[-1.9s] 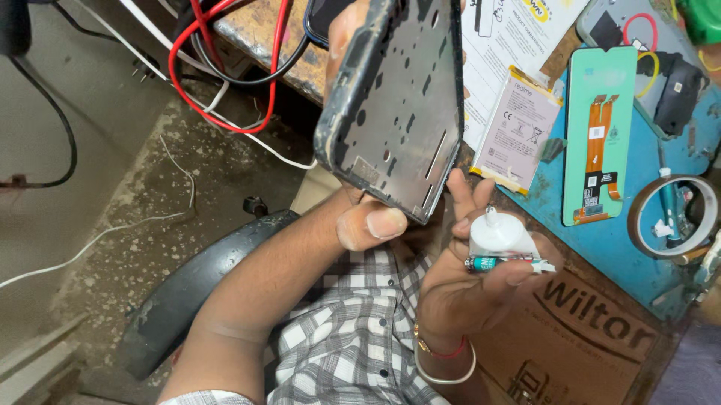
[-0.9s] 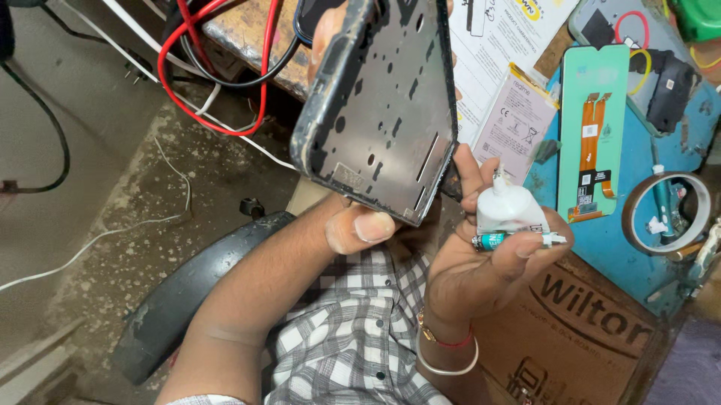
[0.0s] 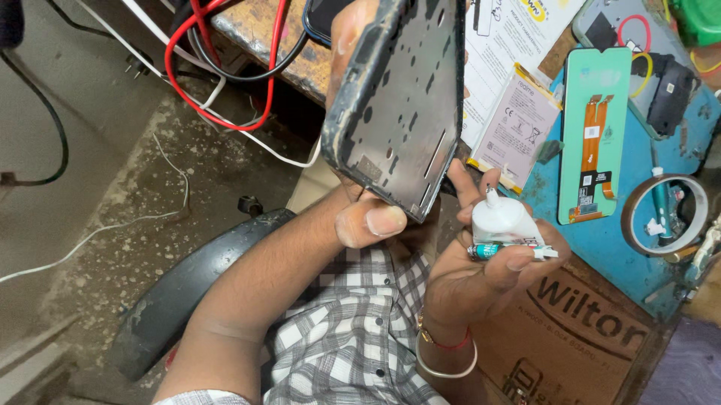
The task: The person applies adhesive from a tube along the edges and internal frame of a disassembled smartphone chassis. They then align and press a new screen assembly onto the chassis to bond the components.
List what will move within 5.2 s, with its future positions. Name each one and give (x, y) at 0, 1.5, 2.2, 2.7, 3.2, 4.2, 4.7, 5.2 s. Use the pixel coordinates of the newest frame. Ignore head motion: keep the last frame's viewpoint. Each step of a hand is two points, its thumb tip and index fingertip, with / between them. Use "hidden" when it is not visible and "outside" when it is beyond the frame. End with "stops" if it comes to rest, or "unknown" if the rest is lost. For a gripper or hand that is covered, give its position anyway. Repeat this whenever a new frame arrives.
white and teal adhesive tube: (505, 227) (501, 203) (499, 206) (501, 204) (493, 212) (489, 218) stops
right hand: (527, 254)/(520, 218) (494, 205)/(511, 198) (494, 207)/(509, 199) (494, 205)/(509, 197) (486, 213)/(503, 203) (483, 220)/(499, 208) (479, 221)/(495, 210) (480, 221)/(494, 211)

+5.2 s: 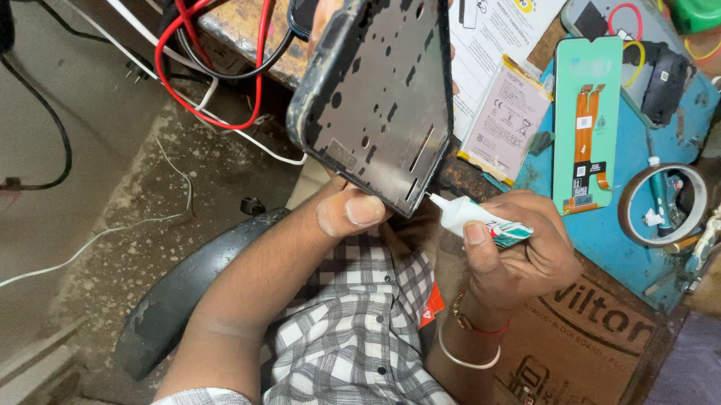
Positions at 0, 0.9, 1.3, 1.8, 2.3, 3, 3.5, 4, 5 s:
black smartphone chassis with metal plate: (381, 94) (378, 95) (354, 106) (347, 179) (334, 200) (337, 187) (342, 174) (309, 170) (313, 151)
white and teal adhesive tube: (479, 220) (476, 238) (539, 237) (535, 253) (523, 295) (506, 314) (489, 335) (533, 262) (480, 222)
left hand: (350, 169)/(425, 36) (361, 187)/(426, 52) (381, 240)/(401, 69) (244, 193)/(345, 113) (265, 209)/(352, 106) (367, 226)/(356, 96) (300, 209)/(336, 103) (341, 313)/(255, 68) (345, 227)/(299, 55)
right hand: (473, 220)/(487, 209) (483, 242)/(497, 220) (585, 254)/(531, 217) (585, 269)/(532, 232) (573, 313)/(516, 285) (549, 335)/(519, 297) (521, 365)/(513, 313) (532, 289)/(554, 258) (474, 222)/(497, 204)

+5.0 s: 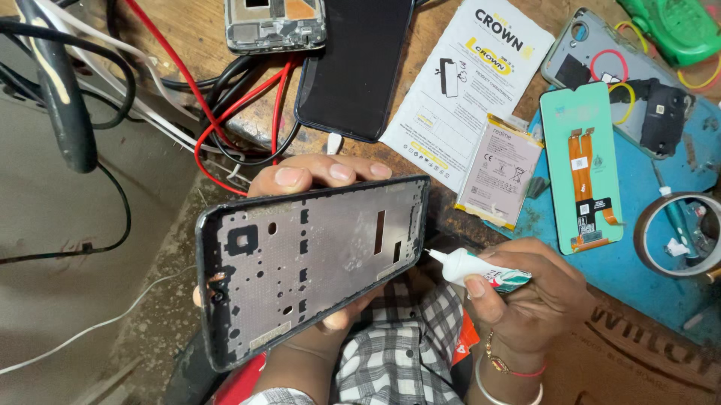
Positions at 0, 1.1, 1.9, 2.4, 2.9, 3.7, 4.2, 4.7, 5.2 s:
black smartphone chassis with metal plate: (315, 256) (319, 258) (316, 263) (438, 268) (459, 254) stops
white and teal adhesive tube: (479, 271) (473, 282) (474, 285) (506, 324) (482, 277) (470, 274) (454, 280) (450, 282) (457, 277)
left hand: (337, 323)/(303, 175) (342, 320)/(308, 170) (334, 341)/(304, 171) (391, 285)/(462, 217) (417, 303)/(482, 255) (419, 302)/(482, 260) (419, 300)/(481, 261) stops
right hand: (473, 272)/(493, 253) (467, 281)/(486, 266) (471, 287)/(487, 269) (519, 341)/(529, 310) (476, 283)/(496, 274) (461, 276)/(482, 269) (444, 280)/(468, 269) (442, 288)/(463, 278) (450, 282)/(474, 268)

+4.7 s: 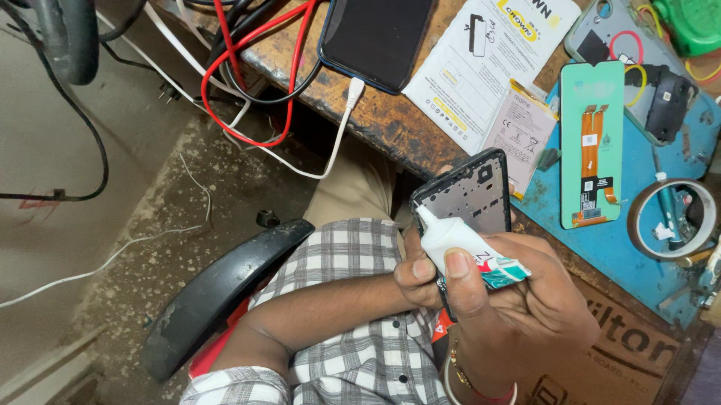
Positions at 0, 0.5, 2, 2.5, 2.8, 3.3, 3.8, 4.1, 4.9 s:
black smartphone chassis with metal plate: (464, 225) (464, 226) (468, 224) (466, 224) (468, 225) (471, 222) (438, 222) stops
white and teal adhesive tube: (467, 247) (476, 242) (471, 262) (472, 262) (476, 263) (484, 267) (590, 204) (549, 193) (528, 180)
left hand: (418, 270)/(481, 241) (422, 270)/(485, 244) (427, 267)/(486, 249) (423, 265)/(486, 248) (425, 265)/(479, 217) (426, 257)/(482, 225) (424, 166)/(496, 196) (419, 170)/(478, 187) (425, 177)/(459, 196)
right hand: (460, 252)/(481, 244) (470, 246)/(494, 235) (466, 266)/(484, 258) (468, 270)/(484, 257) (471, 269)/(486, 256) (481, 274)/(499, 266) (581, 201)/(606, 200) (536, 190)/(567, 190) (517, 182)/(548, 175)

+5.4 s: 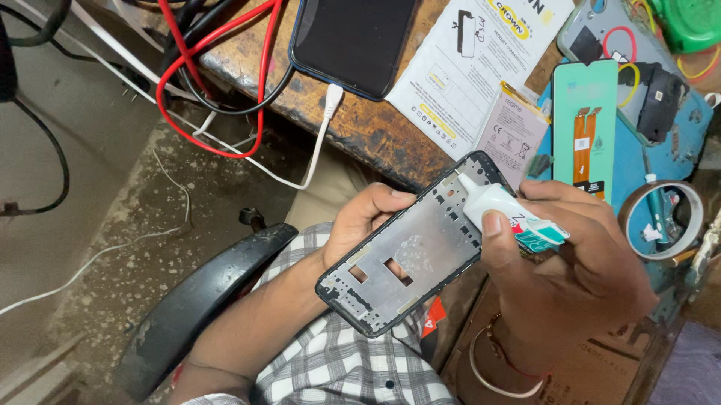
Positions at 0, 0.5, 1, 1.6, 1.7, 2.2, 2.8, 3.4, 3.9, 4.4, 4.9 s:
black smartphone chassis with metal plate: (419, 244) (419, 241) (418, 241) (418, 240) (418, 241) (418, 239) (421, 238) (426, 238) (429, 235) stops
white and teal adhesive tube: (508, 215) (498, 217) (488, 223) (479, 232) (478, 232) (468, 239) (458, 247) (450, 255) (448, 257) (434, 265) (421, 275)
left hand: (402, 195)/(438, 215) (403, 193)/(446, 210) (404, 192)/(442, 210) (406, 190)/(447, 207) (409, 187)/(453, 216) (405, 189)/(458, 225) (407, 186)/(457, 201) (409, 187)/(466, 214) (410, 187)/(461, 213) (411, 183)/(453, 199) (409, 183)/(449, 198)
right hand: (496, 213)/(528, 211) (484, 219)/(516, 213) (475, 223)/(504, 219) (465, 225)/(493, 225) (465, 227)/(490, 226) (454, 234)/(481, 231) (445, 247)/(468, 239) (440, 250)/(463, 246) (442, 256)/(468, 252) (423, 258)/(448, 256) (403, 271)/(431, 263)

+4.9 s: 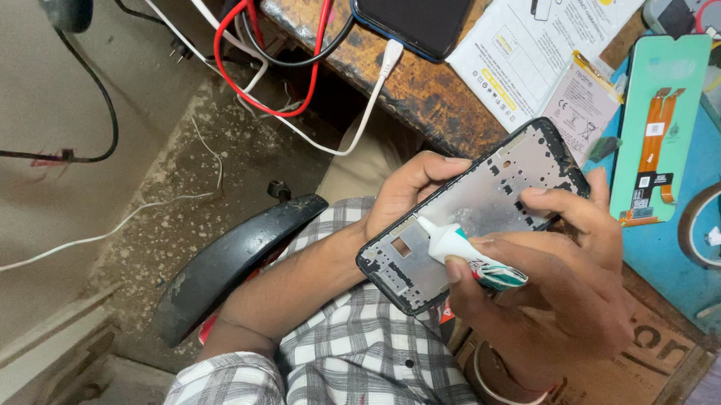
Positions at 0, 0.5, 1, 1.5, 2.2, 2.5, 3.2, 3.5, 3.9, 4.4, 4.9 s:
white and teal adhesive tube: (470, 255) (453, 263) (442, 271) (420, 327) (406, 310) (409, 307) (425, 296) (429, 293) (441, 286) (560, 292) (687, 315)
left hand: (458, 161)/(502, 179) (456, 160)/(506, 179) (457, 159)/(503, 178) (458, 161)/(505, 188) (460, 160)/(498, 191) (457, 159)/(496, 193) (458, 157)/(499, 190) (458, 159)/(503, 191) (459, 160)/(501, 183) (451, 158)/(521, 194) (431, 152)/(527, 168)
right hand: (449, 250)/(484, 243) (437, 258)/(468, 249) (422, 268)/(453, 258) (407, 336)/(429, 318) (390, 305)/(415, 295) (393, 307)/(414, 295) (409, 292)/(437, 284) (412, 283)/(433, 282) (426, 279)/(452, 274) (492, 267)/(530, 261) (510, 299)/(546, 292)

